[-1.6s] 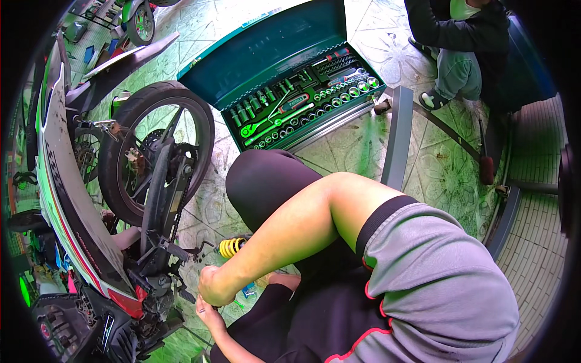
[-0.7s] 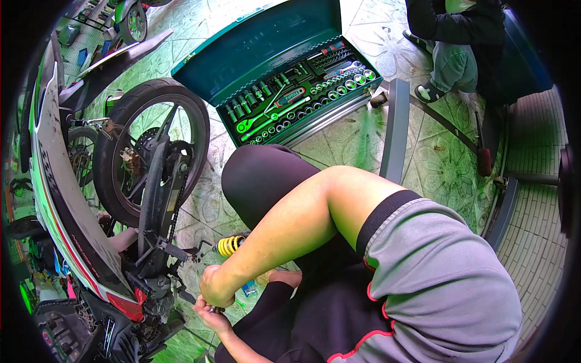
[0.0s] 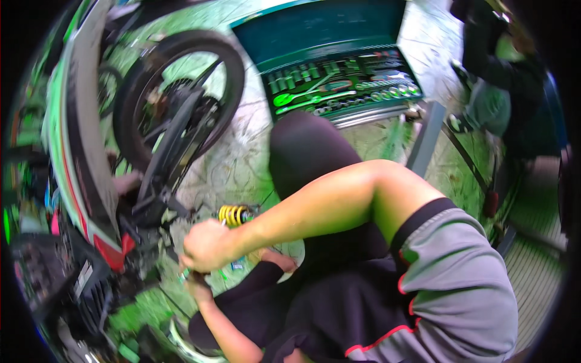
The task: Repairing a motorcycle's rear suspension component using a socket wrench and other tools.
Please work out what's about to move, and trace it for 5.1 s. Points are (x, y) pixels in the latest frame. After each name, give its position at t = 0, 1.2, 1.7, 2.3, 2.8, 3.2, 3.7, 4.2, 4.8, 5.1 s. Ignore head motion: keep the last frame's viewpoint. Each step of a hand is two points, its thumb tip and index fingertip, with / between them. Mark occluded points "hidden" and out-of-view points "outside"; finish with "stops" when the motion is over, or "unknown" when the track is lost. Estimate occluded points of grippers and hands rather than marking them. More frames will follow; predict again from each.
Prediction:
chrome socket extension bar: hidden (186, 252) (165, 249) (169, 261) (154, 260) (155, 258) (154, 255) (155, 254) stops
sliding T-handle bar: hidden (186, 268) (171, 266) (164, 269) (161, 275) (162, 275) (162, 275) (162, 276) (157, 277) hidden
chrome combination spanner: hidden (219, 275) (219, 275) (219, 275) (223, 269) (230, 269) (149, 299) (142, 300) (138, 288) (150, 287)
left hand: (180, 265)/(195, 255) (177, 280)/(178, 280) (161, 275)/(163, 274) (154, 275)/(155, 274) (223, 269)/(219, 270) (236, 275)/(235, 275) (148, 300)/(151, 298) (139, 296)/(142, 296) (142, 280)/(139, 280) (156, 281)/(150, 277)
right hand: (191, 259)/(209, 253) (175, 252)/(180, 250) (157, 249)/(162, 245) (156, 259)/(163, 259) (164, 273)/(168, 268) stops

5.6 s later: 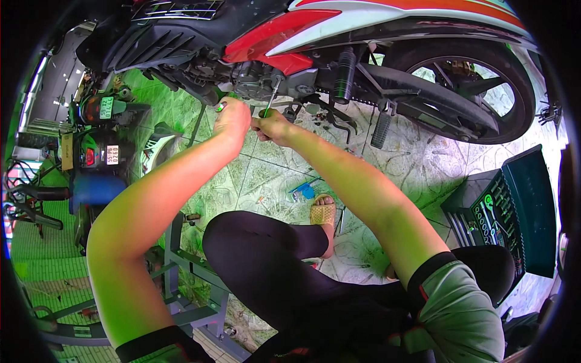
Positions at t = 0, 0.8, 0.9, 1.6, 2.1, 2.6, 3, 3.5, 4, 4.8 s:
chrome socket extension bar: (272, 95) (271, 97) (270, 99) (267, 96) (273, 104) (276, 103) (277, 103) (281, 109) (305, 143) (340, 182)
sliding T-handle bar: hidden hidden (244, 120) (235, 120) (264, 130) (293, 143) (290, 131) (289, 141) (313, 170) (327, 215)
chrome combination spanner: (221, 107) hidden hidden (224, 119) (264, 135) (304, 152) (267, 147) (248, 121) (298, 164) (293, 203)
left hand: (231, 120)/(226, 121) (225, 119)/(221, 118) (222, 120)/(219, 118) (229, 129)/(218, 127) (270, 139)/(264, 141) (303, 148)/(305, 163) (271, 141)/(280, 151) (255, 122)/(266, 127) (305, 158)/(305, 162) (314, 188)/(311, 189)
right hand: (245, 121)/(255, 125) (236, 119)/(256, 121) (234, 119)/(254, 122) (237, 126)/(254, 129) (253, 132)/(266, 125) (257, 134)/(284, 133) (264, 124)/(281, 136) (272, 132)/(280, 141) (313, 182)/(320, 179) (331, 197)/(332, 197)

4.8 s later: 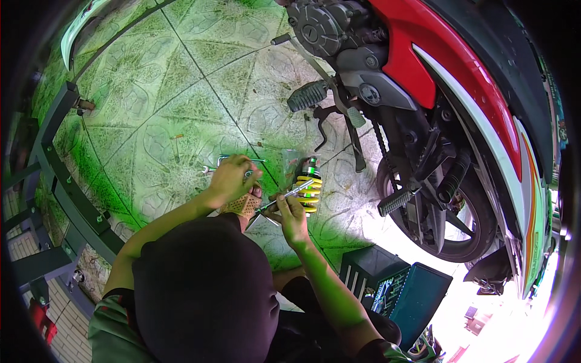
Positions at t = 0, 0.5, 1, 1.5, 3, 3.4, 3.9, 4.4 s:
chrome socket extension bar: (294, 191) (282, 226) hidden hidden (382, 311) (382, 312) (378, 315) (387, 331)
sliding T-handle bar: (257, 215) (271, 220) (265, 180) (394, 287) (357, 220) (348, 208) (352, 227) (350, 258)
left hand: (257, 173)/(250, 169) (272, 220)/(268, 217) (261, 166)/(258, 178) (389, 302)/(390, 291) (364, 224)/(351, 216) (357, 212)/(346, 203) (359, 230)/(350, 221) (351, 260)/(353, 254)
right hand: (275, 200)/(273, 199) (289, 229)/(288, 227) (313, 248)/(311, 249) (389, 294)/(369, 283) (378, 304)/(373, 308) (376, 303)/(375, 306) (379, 308)/(378, 312) (389, 306)/(389, 301)

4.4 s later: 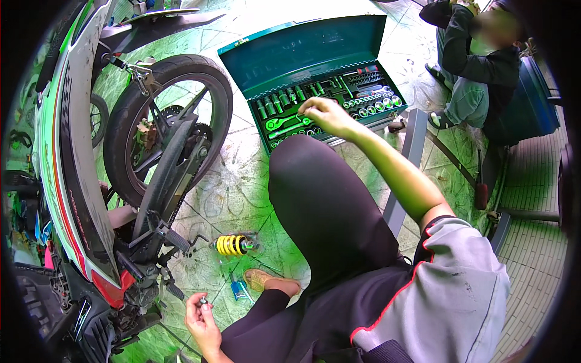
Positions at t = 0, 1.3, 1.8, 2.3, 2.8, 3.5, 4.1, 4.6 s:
sliding T-handle bar: (203, 302) (205, 302) (237, 318) (304, 152) (332, 84) (332, 82) (336, 93) hidden
left hand: (203, 304)/(202, 298) (210, 304)/(203, 300) (233, 314)/(223, 309) (230, 316)/(213, 300) (215, 309)/(196, 294) (230, 303)/(210, 289) (232, 303)/(217, 291) (234, 304)/(219, 289)
right hand: (307, 108)/(305, 105) (280, 129)/(273, 114) (256, 308)/(250, 302) (266, 260)/(246, 255) (341, 89)/(336, 83) (334, 93)/(333, 91) (311, 110)/(309, 105) (290, 89)/(290, 84)

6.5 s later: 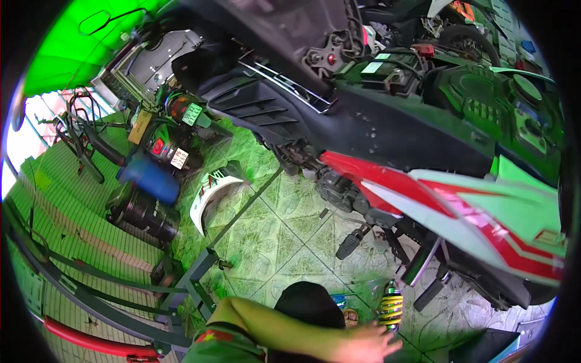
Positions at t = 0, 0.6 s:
left hand: (375, 357)/(395, 340) outside/(377, 362)

